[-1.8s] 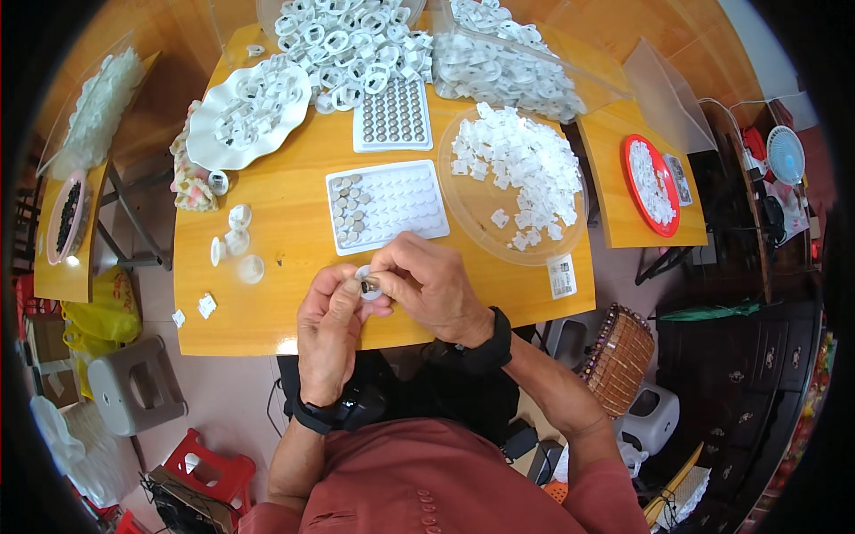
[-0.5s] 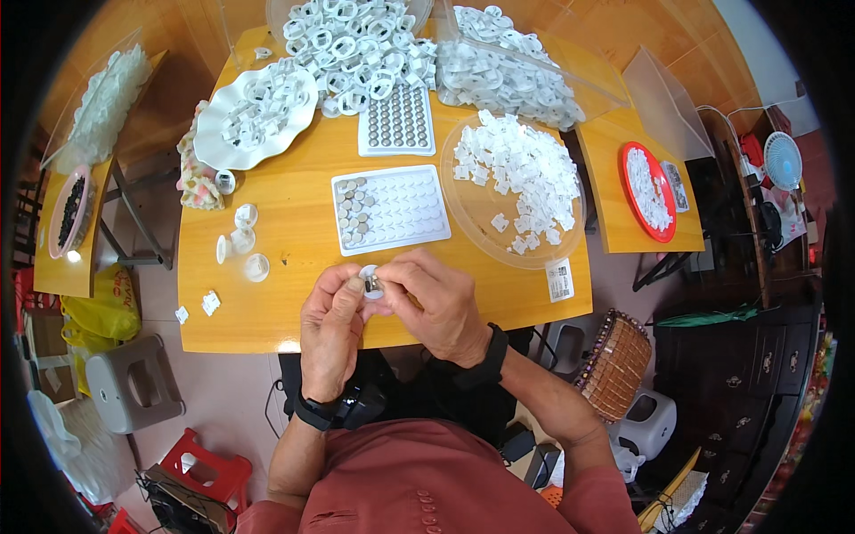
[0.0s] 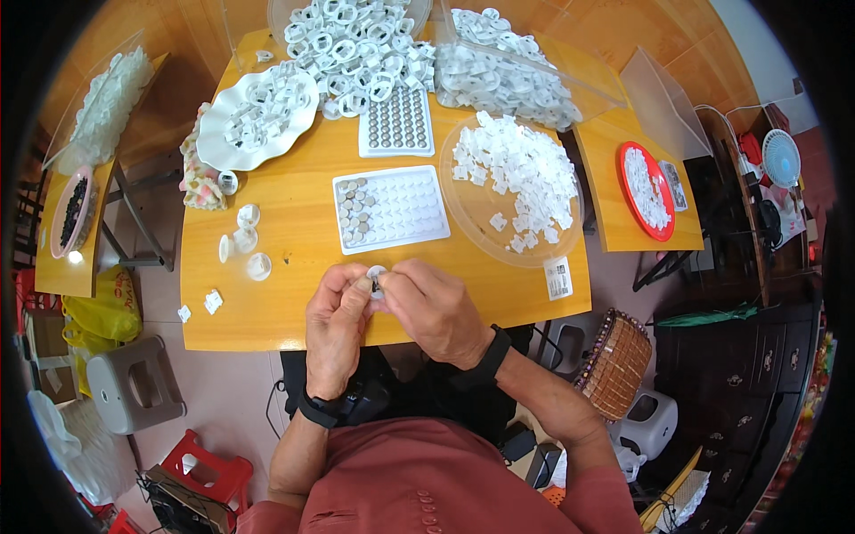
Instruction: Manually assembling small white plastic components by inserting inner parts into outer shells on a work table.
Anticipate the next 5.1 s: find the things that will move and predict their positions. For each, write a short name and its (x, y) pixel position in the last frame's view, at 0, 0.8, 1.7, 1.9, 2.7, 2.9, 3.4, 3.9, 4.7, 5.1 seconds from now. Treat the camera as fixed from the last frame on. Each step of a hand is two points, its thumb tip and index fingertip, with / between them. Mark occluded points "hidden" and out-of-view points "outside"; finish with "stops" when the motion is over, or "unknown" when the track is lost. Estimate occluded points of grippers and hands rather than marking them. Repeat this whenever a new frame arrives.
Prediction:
left hand: (360, 282)/(369, 269) (357, 279)/(375, 270) (358, 280)/(374, 265) (369, 289)/(373, 265) (350, 273)/(373, 259) (352, 273)/(376, 260) (356, 274)/(376, 258) (349, 269)/(373, 259) (355, 272)/(376, 265) (366, 284)/(384, 275)
right hand: (390, 298)/(395, 288) (383, 279)/(390, 275) (393, 273)/(391, 277) (396, 277)/(391, 284) (384, 297)/(382, 272) (383, 298)/(384, 272) (382, 295)/(387, 270) (400, 280)/(409, 268) (400, 279)/(399, 270) (398, 283)/(393, 275)

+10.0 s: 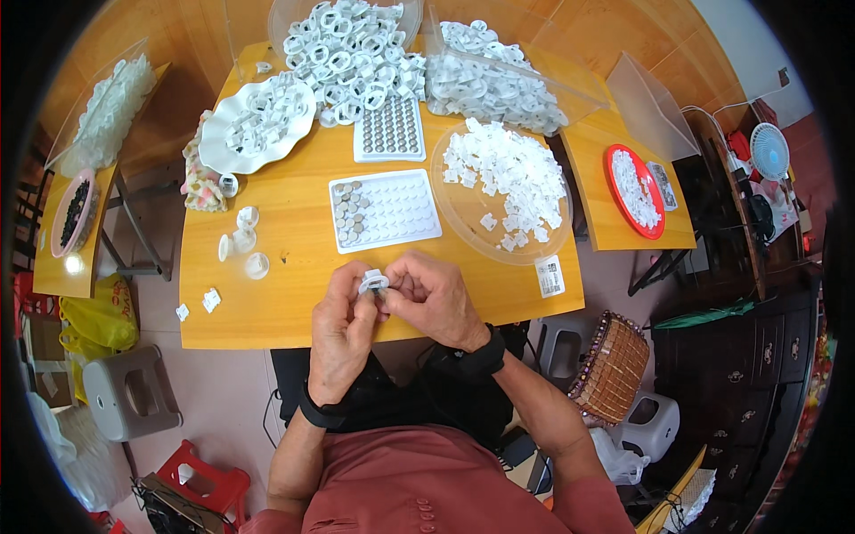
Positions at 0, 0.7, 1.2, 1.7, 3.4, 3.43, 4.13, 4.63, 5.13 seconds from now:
round white plastic light housing: (373, 282) (375, 284) (376, 284) (378, 285) (384, 297) (384, 297) (375, 289) (371, 289) (364, 283)

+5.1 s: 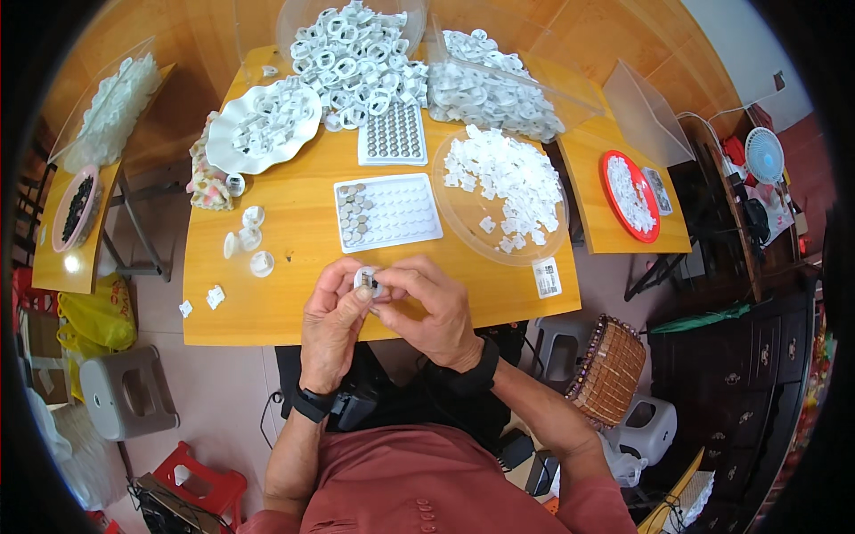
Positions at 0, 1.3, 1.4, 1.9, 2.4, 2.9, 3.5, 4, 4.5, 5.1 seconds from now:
left hand: (366, 289)/(366, 266) (366, 286)/(371, 265) (364, 284)/(370, 265) (363, 287)/(369, 270) (359, 283)/(367, 265) (364, 283)/(372, 268) (353, 276)/(365, 263) (354, 279)/(365, 269) (355, 283)/(366, 272) (359, 287)/(371, 278)
right hand: (383, 302)/(382, 279) (379, 298)/(386, 281) (379, 298)/(388, 284) (381, 299)/(389, 284) (374, 296)/(384, 282) (375, 297)/(384, 284) (407, 279)/(400, 273) (378, 288)/(385, 281) (380, 286)/(389, 283) (385, 284)/(389, 285)

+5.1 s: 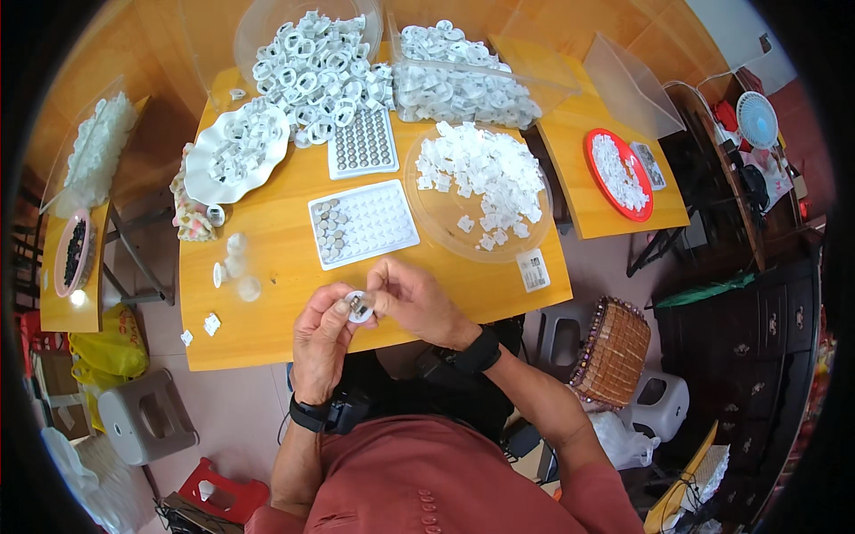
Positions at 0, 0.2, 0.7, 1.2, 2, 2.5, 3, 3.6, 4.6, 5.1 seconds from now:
small white plastic cover: (465, 223) (465, 223) (465, 223) (465, 223) (465, 223) (465, 223) (465, 223) (463, 222) (381, 260) (374, 284)
left hand: (341, 302)/(353, 291) (338, 302)/(350, 291) (338, 301)/(354, 288) (344, 305)/(359, 291) (350, 312)/(355, 289) (355, 313)/(357, 289) (349, 308)/(355, 287) (353, 299)/(358, 279) stops
right hand: (367, 297)/(372, 297) (368, 294)/(371, 291) (368, 296)/(370, 290) (371, 293)/(371, 291) (372, 297)/(378, 305) (378, 292)/(380, 305) (390, 284)/(394, 288) (473, 223)/(468, 217) (390, 257)/(380, 254) (385, 280)/(375, 268)

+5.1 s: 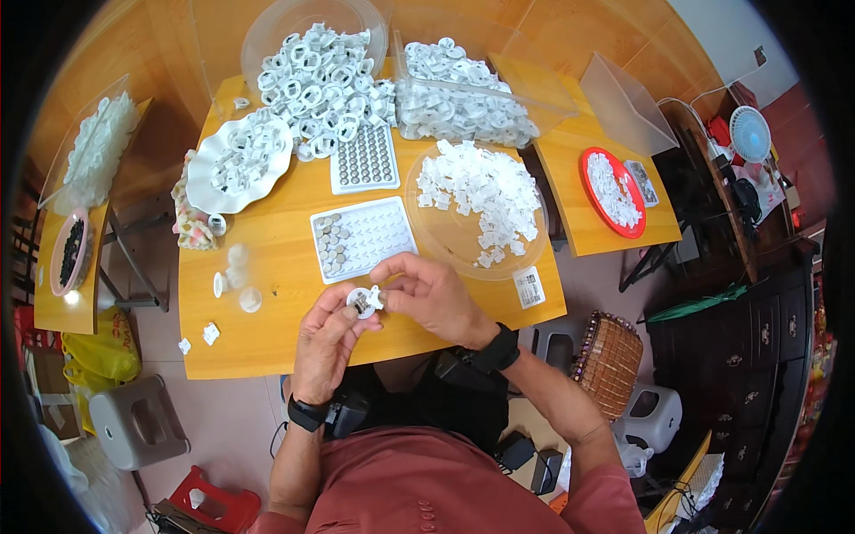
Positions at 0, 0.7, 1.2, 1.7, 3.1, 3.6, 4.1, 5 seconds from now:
round white plastic light housing: (361, 303) (364, 318) (364, 318) (364, 318) (375, 313) (369, 317) (375, 314) (370, 306)
small white plastic cover: (374, 298) (366, 313) (365, 314) (364, 314) (377, 311) (375, 312) (374, 312) (370, 305)
left hand: (351, 306)/(362, 290) (344, 314)/(366, 297) (344, 313)/(362, 300) (343, 313)/(360, 299) (372, 316)/(383, 300) (377, 323)/(369, 283) (378, 319)/(379, 292) (366, 308)/(373, 288)
right hand: (385, 295)/(376, 282) (385, 306)/(377, 297) (386, 316)/(377, 308) (385, 322)/(377, 315) (387, 308)/(382, 296) (379, 307)/(384, 305) (387, 308)/(381, 307) (388, 314)/(378, 301)

